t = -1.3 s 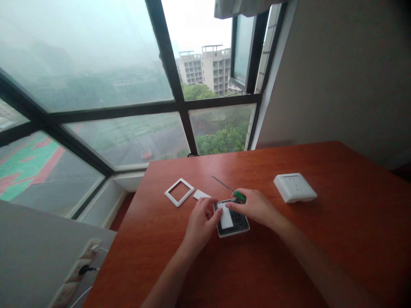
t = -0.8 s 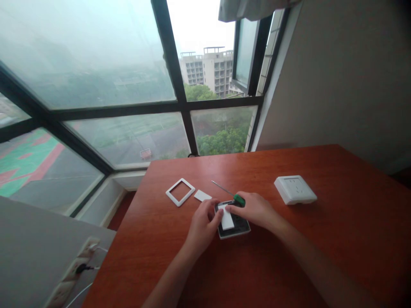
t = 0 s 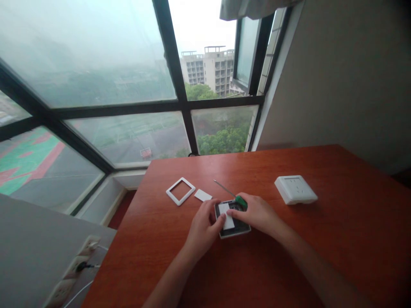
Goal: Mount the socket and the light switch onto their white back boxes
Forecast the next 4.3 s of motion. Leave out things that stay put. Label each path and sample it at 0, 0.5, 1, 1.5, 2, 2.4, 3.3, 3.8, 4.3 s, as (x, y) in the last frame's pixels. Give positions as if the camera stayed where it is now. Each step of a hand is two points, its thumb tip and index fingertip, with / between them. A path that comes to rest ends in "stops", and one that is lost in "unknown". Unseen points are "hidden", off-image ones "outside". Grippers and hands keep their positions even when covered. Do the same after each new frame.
green-handled screwdriver: (235, 197) (233, 194) (245, 191) (245, 191) (244, 192) (243, 198) (239, 197) stops
white switch rocker plate: (203, 196) (203, 196) (204, 197) (208, 199) (224, 205) (234, 216) stops
left hand: (223, 215)/(222, 204) (221, 210)/(221, 204) (207, 202)/(204, 192) (211, 202)/(206, 190) (224, 215)/(226, 194) (235, 229)/(243, 208) (229, 206)/(232, 202) stops
right hand: (229, 212)/(237, 206) (227, 207)/(238, 205) (238, 194)/(245, 204) (240, 196)/(245, 205) (239, 198)/(240, 203) (238, 206)/(237, 204) (234, 205)/(234, 205) stops

